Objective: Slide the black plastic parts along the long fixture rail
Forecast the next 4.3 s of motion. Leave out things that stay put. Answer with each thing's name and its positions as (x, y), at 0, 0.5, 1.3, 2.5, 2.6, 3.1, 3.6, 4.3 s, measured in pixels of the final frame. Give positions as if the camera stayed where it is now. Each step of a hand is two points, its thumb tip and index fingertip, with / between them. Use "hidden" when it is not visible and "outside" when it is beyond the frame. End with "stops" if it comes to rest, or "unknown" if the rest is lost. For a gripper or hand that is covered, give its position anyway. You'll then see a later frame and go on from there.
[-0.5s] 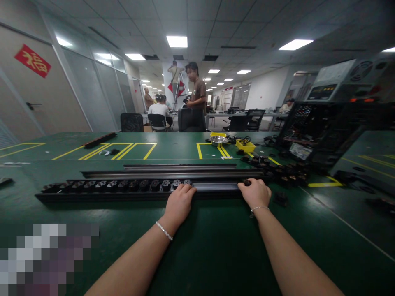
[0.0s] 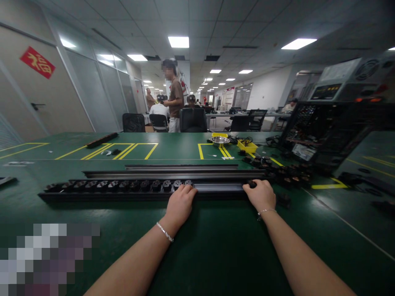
round black plastic part: (252, 184) (259, 184) (263, 184) (277, 187) (280, 187) (286, 187) (284, 189) (284, 189)
left hand: (190, 196)/(197, 191) (189, 196)/(197, 191) (189, 196)/(197, 191) (189, 196)/(196, 191) (189, 196)/(197, 191) (190, 195)/(197, 191) (181, 194)/(185, 194) (182, 190)/(185, 192)
right hand: (247, 185)/(250, 184) (253, 184)/(257, 182) (259, 185)/(262, 180) (271, 187)/(275, 184) (274, 188)/(277, 184) (281, 187)/(285, 183) (211, 186)/(208, 181) (186, 186)/(190, 185)

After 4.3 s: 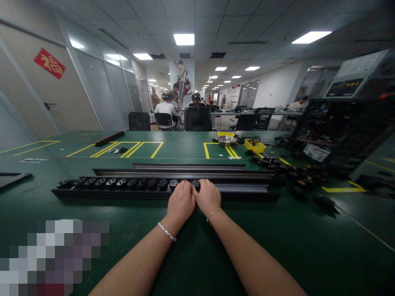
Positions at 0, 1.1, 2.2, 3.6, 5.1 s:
round black plastic part: (196, 184) (204, 184) (211, 185) (221, 185) (231, 186)
right hand: (194, 186)/(198, 185) (202, 186)/(205, 187) (210, 186)/(213, 185) (219, 186)/(222, 186) (228, 186)/(231, 187)

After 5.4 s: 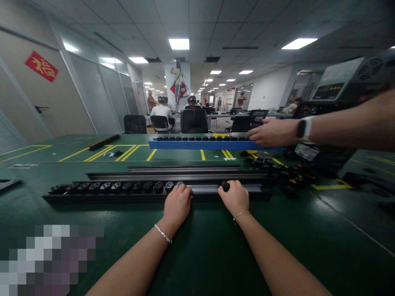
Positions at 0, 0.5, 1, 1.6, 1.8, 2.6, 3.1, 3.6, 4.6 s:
round black plastic part: (225, 186) (226, 186) (232, 186) (233, 186) (236, 185) (244, 185) (249, 185) (250, 185) (255, 184)
right hand: (223, 186)/(226, 187) (223, 186)/(226, 186) (229, 186)/(232, 186) (230, 186)/(233, 186) (232, 186)/(236, 186) (239, 185)/(243, 185) (243, 185)/(248, 185) (244, 185)/(249, 184) (250, 184)/(255, 184)

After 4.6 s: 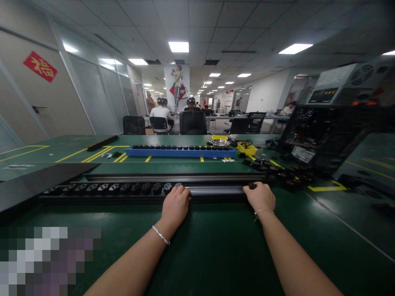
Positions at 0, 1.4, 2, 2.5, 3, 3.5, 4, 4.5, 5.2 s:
round black plastic part: (252, 186) (260, 187) (264, 186) (269, 186) (278, 188) (292, 196) (290, 201) stops
left hand: (188, 197)/(189, 196) (188, 197)/(190, 196) (188, 197)/(190, 196) (187, 197)/(190, 196) (187, 197)/(190, 196) (187, 197)/(190, 196) (173, 196)/(177, 193) (172, 193)/(174, 192) (176, 193)/(179, 194)
right hand: (247, 185)/(252, 185) (255, 186)/(259, 184) (258, 186)/(263, 184) (263, 186)/(268, 183) (272, 188)/(277, 185) (286, 198)/(291, 191) (224, 184)/(221, 179) (177, 189)/(178, 183) (182, 190)/(184, 185)

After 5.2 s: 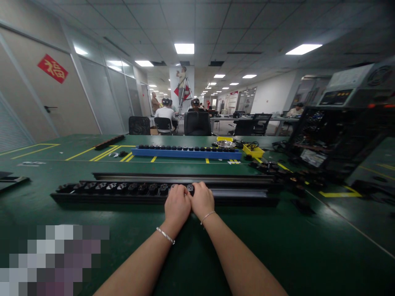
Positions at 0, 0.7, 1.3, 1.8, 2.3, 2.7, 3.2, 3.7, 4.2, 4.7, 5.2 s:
round black plastic part: (190, 188) (196, 190) (199, 190) (203, 190) (207, 189) (211, 191) (215, 190) (219, 190) (222, 189) (225, 189) (227, 189)
right hand: (189, 191)/(191, 187) (192, 191)/(196, 189) (197, 191)/(200, 190) (201, 190)/(205, 189) (204, 191)/(207, 190) (209, 191)/(212, 190) (213, 191)/(216, 190) (216, 191)/(219, 190) (219, 190)/(222, 190) (223, 190)/(227, 188) (224, 190)/(227, 190)

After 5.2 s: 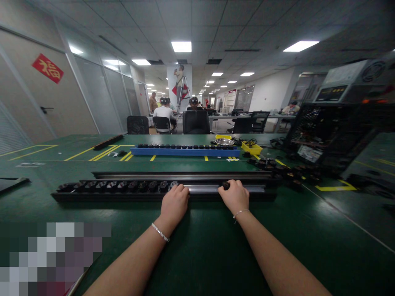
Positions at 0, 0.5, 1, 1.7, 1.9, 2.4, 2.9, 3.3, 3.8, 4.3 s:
round black plastic part: (226, 185) (227, 185) (232, 185) (238, 185) (239, 185) (242, 185) (245, 185) (249, 185) (252, 185) (256, 184)
right hand: (223, 186)/(226, 186) (224, 186)/(227, 185) (230, 186)/(233, 185) (235, 186)/(238, 185) (235, 186)/(240, 185) (238, 185)/(243, 184) (241, 185)/(246, 184) (245, 185)/(250, 184) (247, 185)/(252, 184) (251, 184)/(256, 184)

